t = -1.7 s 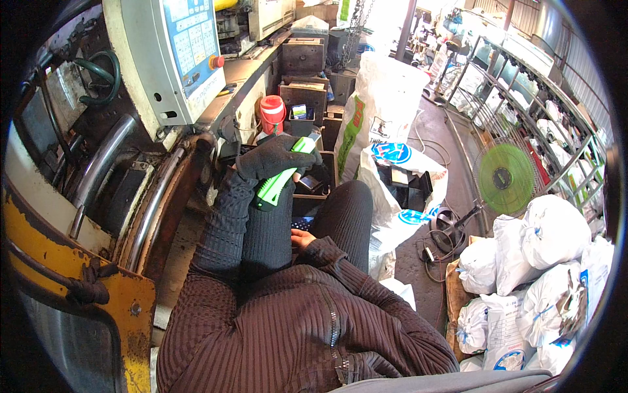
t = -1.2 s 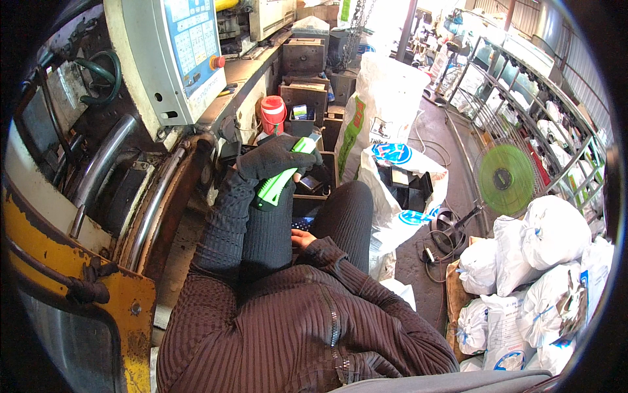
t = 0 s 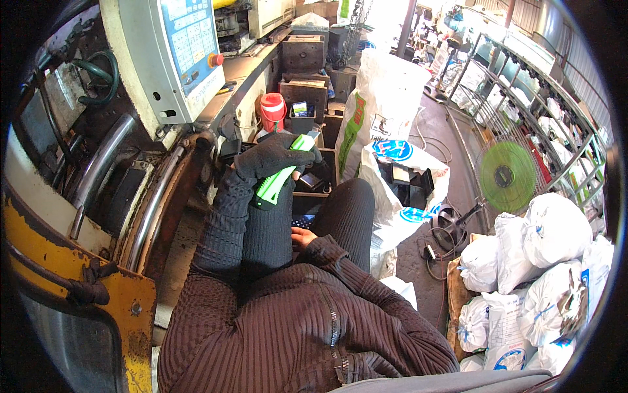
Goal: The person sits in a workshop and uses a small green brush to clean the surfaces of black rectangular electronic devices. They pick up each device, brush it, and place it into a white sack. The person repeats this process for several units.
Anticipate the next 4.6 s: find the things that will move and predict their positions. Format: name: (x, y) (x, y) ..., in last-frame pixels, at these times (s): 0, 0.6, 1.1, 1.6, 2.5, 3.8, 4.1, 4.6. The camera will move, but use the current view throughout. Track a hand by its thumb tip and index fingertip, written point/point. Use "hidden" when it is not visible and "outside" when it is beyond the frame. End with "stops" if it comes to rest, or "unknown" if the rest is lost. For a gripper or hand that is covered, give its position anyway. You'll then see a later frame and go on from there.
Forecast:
green utility knife: (286, 168) (247, 147) (111, 27) (52, 84) hidden (18, 215) (26, 191) (19, 191)
left hand: (314, 159)/(316, 157) (282, 130)/(285, 134) (128, 27)/(131, 16) (55, 94)/(54, 94) unknown
right hand: (287, 235)/(281, 231) (296, 234)/(289, 229) (288, 221)/(283, 217) (290, 234)/(288, 231) (278, 209)/(277, 212) (306, 206)/(303, 208) (297, 208)/(296, 211) (288, 208)/(286, 209)

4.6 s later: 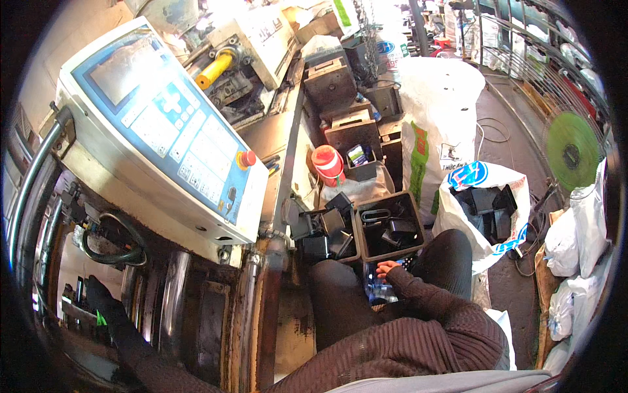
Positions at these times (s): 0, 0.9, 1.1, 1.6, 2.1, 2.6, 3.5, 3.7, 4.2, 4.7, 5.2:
green utility knife: (100, 317) (69, 299) (160, 336) (333, 346) outside outside (245, 282) (259, 266) (382, 298) (376, 315) (377, 311)
yellow sliding machine door with window: outside outside outside outside outside outside (172, 392) (173, 380) (216, 367) stops
black plastic rectangular sleeve: hidden (110, 290) (169, 296) (391, 295) (412, 292) (409, 297) (416, 296) (415, 300) (421, 318) (429, 316) (468, 280)
black plastic rectangular case: hidden hidden hidden (353, 312) (388, 284) (384, 289) (388, 289) (387, 290) (383, 325) (378, 334) (404, 316)
thin black plastic sprue: hidden hidden hidden (345, 288) (383, 271) (379, 277) (390, 278) (386, 278) (380, 327) (386, 346) (407, 320)
left hand: (96, 284)/(94, 282) (82, 274)/(76, 268) (165, 312)/(148, 303) (391, 328)/(389, 322) outside outside (194, 246)/(190, 230) (203, 230)/(200, 220) (392, 316)/(394, 294) (389, 326)/(387, 309) (388, 317)/(383, 309)
right hand: (382, 264)/(379, 263) (379, 262)/(370, 260) (384, 272)/(363, 254) (397, 283)/(379, 282) (416, 297)/(406, 291) (414, 298)/(404, 291) (417, 299)/(404, 296) (414, 303)/(403, 296) (421, 314)/(411, 308) (430, 312)/(423, 310) (457, 297)/(460, 283)

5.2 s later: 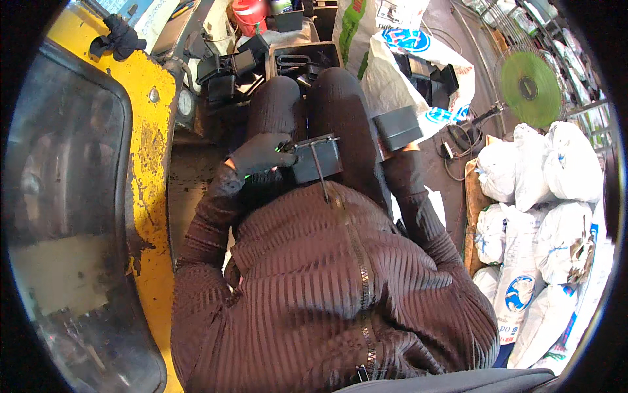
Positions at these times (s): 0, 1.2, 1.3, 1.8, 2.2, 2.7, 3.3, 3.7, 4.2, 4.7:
green utility knife: (281, 149) (247, 191) (255, 169) (330, 165) (324, 169) (318, 157) (276, 129) (277, 138) (259, 142) (329, 132)
black plastic rectangular sleeve: (396, 129) (330, 148) (334, 142) (341, 124) (342, 122) (337, 127) (377, 109) hidden hidden hidden
black plastic rectangular case: (316, 160) (293, 173) (293, 173) (293, 173) (293, 173) (293, 173) (293, 173) (293, 173) (294, 161) (364, 119)
thin black plastic sprue: (319, 170) (311, 174) (311, 174) (311, 174) (311, 174) (311, 174) (311, 174) (311, 174) (306, 167) (367, 129)
left hand: (295, 158)/(289, 150) (252, 135)/(259, 122) (268, 154)/(275, 144) (340, 175)/(332, 152) (341, 177)/(327, 157) (331, 162)/(316, 145) (286, 133)/(271, 126) (283, 148)/(285, 140) (272, 149)/(271, 142) (346, 143)/(339, 118)
right hand: (381, 146)/(385, 130) (335, 160)/(327, 125) (337, 154)/(335, 117) (334, 149)/(343, 104) (337, 149)/(348, 103) (336, 154)/(341, 110) (386, 115)/(388, 92) (404, 92)/(402, 81) (329, 136)/(327, 117) (358, 116)/(352, 109)

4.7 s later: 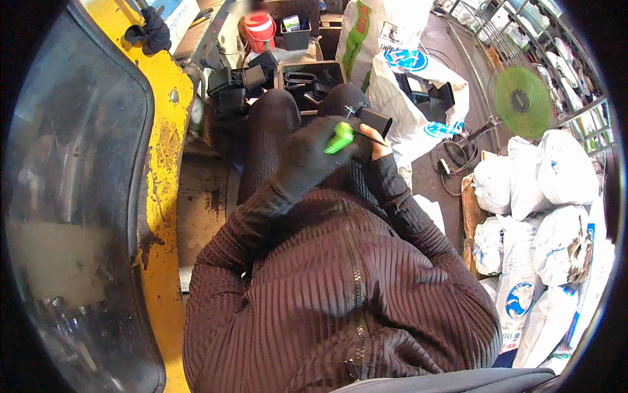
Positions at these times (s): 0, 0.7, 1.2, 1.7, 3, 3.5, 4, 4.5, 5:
green utility knife: (339, 139) (301, 121) outside (365, 31) (314, 117) (327, 140) (284, 147) (272, 106) (231, 72)
black plastic rectangular case: (371, 128) (381, 137) (385, 136) (394, 134) (359, 154) (362, 150) (330, 145) (319, 109) (319, 96)
thin black plastic sprue: (371, 139) (342, 114) hidden hidden hidden hidden hidden hidden hidden
left hand: (355, 149)/(349, 126) (322, 107)/(320, 108) outside (379, 40)/(370, 33) (326, 126)/(318, 116) (340, 145)/(333, 142) (295, 130)/(293, 139) (279, 87)/(278, 91) (235, 76)/(226, 75)
right hand: (363, 127)/(357, 122) (381, 135)/(374, 120) (381, 140)/(373, 126) (393, 135)/(377, 128) (358, 144)/(348, 146) (365, 140)/(351, 145) (331, 137)/(319, 144) (319, 108)/(309, 113) (323, 96)/(315, 102)

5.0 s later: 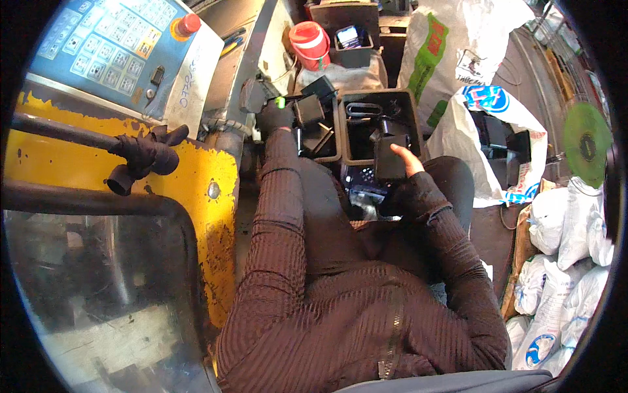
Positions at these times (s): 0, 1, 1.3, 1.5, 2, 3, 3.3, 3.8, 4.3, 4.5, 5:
green utility knife: (281, 102) (311, 125) (369, 166) (449, 199) (481, 259) (498, 246) (500, 229) (481, 223) (475, 269) (448, 244) (469, 249)
black plastic rectangular case: (391, 158) (376, 168) (397, 222) (457, 248) (450, 310) hidden hidden hidden hidden hidden hidden
plain white sack: (486, 272) (486, 272) (486, 272) (486, 272) (459, 305) (468, 299) (472, 290) (451, 277) (473, 284) (472, 276) (463, 271)
left hand: (286, 108)/(275, 105) (329, 123)/(323, 115) (381, 166)/(382, 161) (458, 216)/(457, 206) (480, 272)/(474, 267) (493, 258)/(494, 247) (494, 238)/(496, 228) (479, 232)/(479, 221) (470, 274)/(476, 266) (450, 275)/(453, 272) (465, 253)/(468, 244)
right hand: (392, 147)/(383, 149) (379, 162)/(371, 135) (401, 220)/(384, 200) (461, 257)/(451, 220) (453, 320)/(463, 305) (450, 326)/(448, 320) (448, 330)/(447, 321) (470, 286)/(480, 279) (523, 283)/(523, 285) (504, 300)/(510, 300) (488, 314)/(493, 314)

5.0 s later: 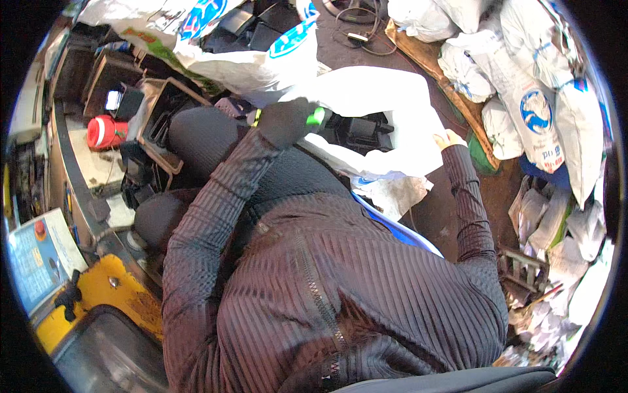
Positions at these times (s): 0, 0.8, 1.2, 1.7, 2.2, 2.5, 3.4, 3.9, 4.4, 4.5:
green utility knife: (313, 116) (130, 146) hidden hidden hidden hidden (132, 169) (121, 168) (110, 160) (110, 157)
plain white sack: (373, 128) (368, 92) stops
black plastic rectangular case: hidden (133, 168) (133, 168) (142, 169) (138, 159) (157, 178) (312, 103) hidden hidden hidden
left hand: (313, 123)/(308, 113) (122, 132)/(124, 125) (149, 192)/(146, 198) (158, 195)/(161, 200) (153, 186)/(154, 187) (145, 186)/(144, 182) (131, 155)/(132, 154) (102, 152)/(108, 151) (109, 149)/(111, 149) (110, 146)/(114, 147)
right hand: (433, 138)/(441, 133) (177, 168)/(164, 145) (152, 158)/(152, 147) (150, 166)/(156, 160) (145, 147)/(150, 148) (160, 170)/(170, 167) (355, 118)/(364, 101) (193, 112)/(186, 105) (192, 127)/(190, 120) (188, 121)/(188, 115)

